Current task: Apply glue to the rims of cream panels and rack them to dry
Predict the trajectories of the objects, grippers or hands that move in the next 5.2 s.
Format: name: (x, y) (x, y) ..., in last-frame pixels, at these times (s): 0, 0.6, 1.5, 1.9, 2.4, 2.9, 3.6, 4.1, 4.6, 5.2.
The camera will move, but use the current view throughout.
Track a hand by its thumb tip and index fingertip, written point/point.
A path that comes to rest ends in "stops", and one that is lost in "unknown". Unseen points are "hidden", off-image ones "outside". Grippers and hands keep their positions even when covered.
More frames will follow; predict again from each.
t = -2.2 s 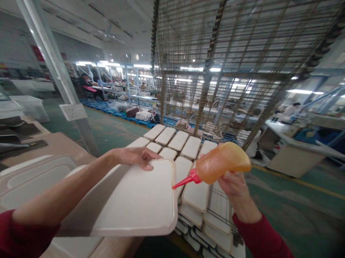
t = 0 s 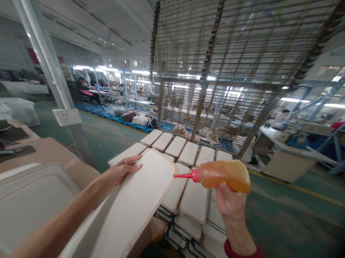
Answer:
amber glue squeeze bottle with red nozzle: (220, 176) (215, 170) (203, 173) (200, 173) (199, 175) (198, 177) (197, 179) stops
cream rounded rectangular panel: (135, 198) (138, 196) (134, 202) (134, 201) (135, 199) (136, 196) (137, 190) (137, 185) (136, 183) (134, 179)
left hand: (143, 167)/(150, 157) (142, 168)/(147, 158) (140, 166)/(145, 158) (142, 163)/(146, 157) (144, 159)/(147, 154) (144, 155)/(147, 151) (142, 151)/(144, 148) (139, 150)/(141, 147) (134, 150)/(137, 146) (126, 152)/(131, 148)
right hand: (219, 180)/(231, 167) (215, 173)/(224, 161) (204, 178)/(212, 165) (201, 178)/(208, 163) (200, 180)/(206, 167) (200, 183)/(203, 166) (199, 184)/(200, 168) (198, 186)/(198, 167) (198, 187)/(197, 168) (197, 185)/(200, 171)

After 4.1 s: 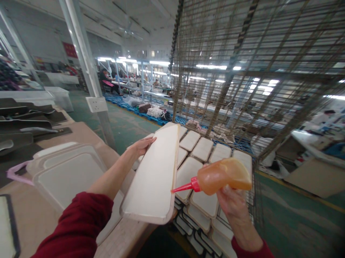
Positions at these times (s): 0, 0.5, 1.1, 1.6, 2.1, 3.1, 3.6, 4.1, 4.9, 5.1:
amber glue squeeze bottle with red nozzle: (220, 176) (220, 177) (220, 176) (223, 179) (222, 182) (213, 183) (208, 183) (212, 170) (189, 169) (187, 171)
cream rounded rectangular panel: (155, 172) (154, 170) (151, 166) (153, 164) (155, 162) hidden hidden (153, 144) (163, 160) (163, 161)
left hand: (158, 140)/(160, 137) (153, 140)/(156, 136) (145, 141)/(149, 137) unknown
right hand: (223, 182)/(222, 163) (222, 183)/(221, 164) (221, 181)/(223, 168) (221, 182)/(230, 173) (220, 184)/(235, 175) (212, 186)/(229, 177) (206, 186)/(222, 177) (217, 171)/(215, 165) (197, 168)/(190, 165) (195, 170)/(188, 167)

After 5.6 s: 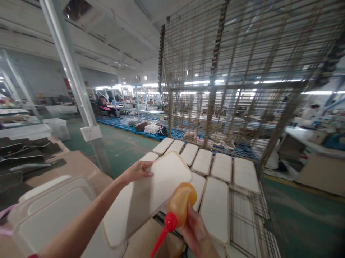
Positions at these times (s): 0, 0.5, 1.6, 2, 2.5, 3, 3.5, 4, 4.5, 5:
amber glue squeeze bottle with red nozzle: (180, 206) (228, 172) (231, 180) (232, 182) (231, 185) (233, 187) (236, 189) (232, 187) (225, 184) (217, 185)
cream rounded rectangular panel: (148, 192) (137, 211) (136, 219) (135, 219) (133, 220) (133, 217) (137, 215) (144, 210) (149, 207) (149, 209)
left hand: (153, 176)/(158, 169) (144, 190)/(158, 175) (148, 193)/(165, 183) (145, 194)/(163, 184) (145, 194)/(161, 183) (142, 192)/(158, 181) (140, 190)/(156, 178) (143, 192)/(155, 176) (146, 192)/(155, 175) (147, 189)/(154, 174)
right hand: (189, 205)/(181, 202) (233, 174)/(235, 165) (238, 187)/(234, 163) (238, 192)/(236, 164) (237, 195)/(234, 167) (237, 195)/(236, 171) (238, 195)/(243, 186) (234, 189)/(241, 179) (225, 187)/(234, 177) (217, 188)/(227, 176)

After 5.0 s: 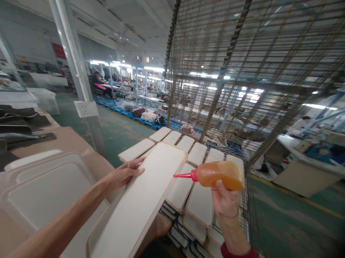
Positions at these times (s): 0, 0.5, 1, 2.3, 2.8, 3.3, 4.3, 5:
amber glue squeeze bottle with red nozzle: (217, 175) (210, 178) (207, 181) (197, 188) (204, 173) (187, 195) (265, 192) (234, 182)
cream rounded rectangular panel: (146, 190) (143, 194) (145, 192) (147, 172) (148, 170) (146, 170) (162, 187) (181, 201)
left hand: (146, 172)/(152, 159) (147, 168)/(152, 155) (148, 163)/(153, 152) (148, 151)/(151, 143) (149, 150)/(150, 142) (148, 149)/(148, 141) (160, 172)/(158, 155) (184, 182)/(184, 166)
right hand: (216, 178)/(227, 168) (212, 181)/(219, 170) (208, 185)/(214, 172) (197, 194)/(203, 175) (204, 176)/(209, 166) (193, 196)/(197, 179) (271, 194)/(277, 184) (235, 183)/(246, 176)

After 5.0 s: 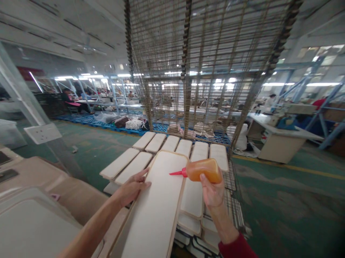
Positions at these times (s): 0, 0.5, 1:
amber glue squeeze bottle with red nozzle: (202, 171) (195, 205) (181, 206)
cream rounded rectangular panel: (155, 204) (161, 200) (151, 198)
left hand: (154, 185)/(158, 168) (159, 181)/(156, 164) (146, 179)/(151, 162)
right hand: (201, 172)/(212, 162) (198, 211)/(208, 189) (182, 211)/(194, 188)

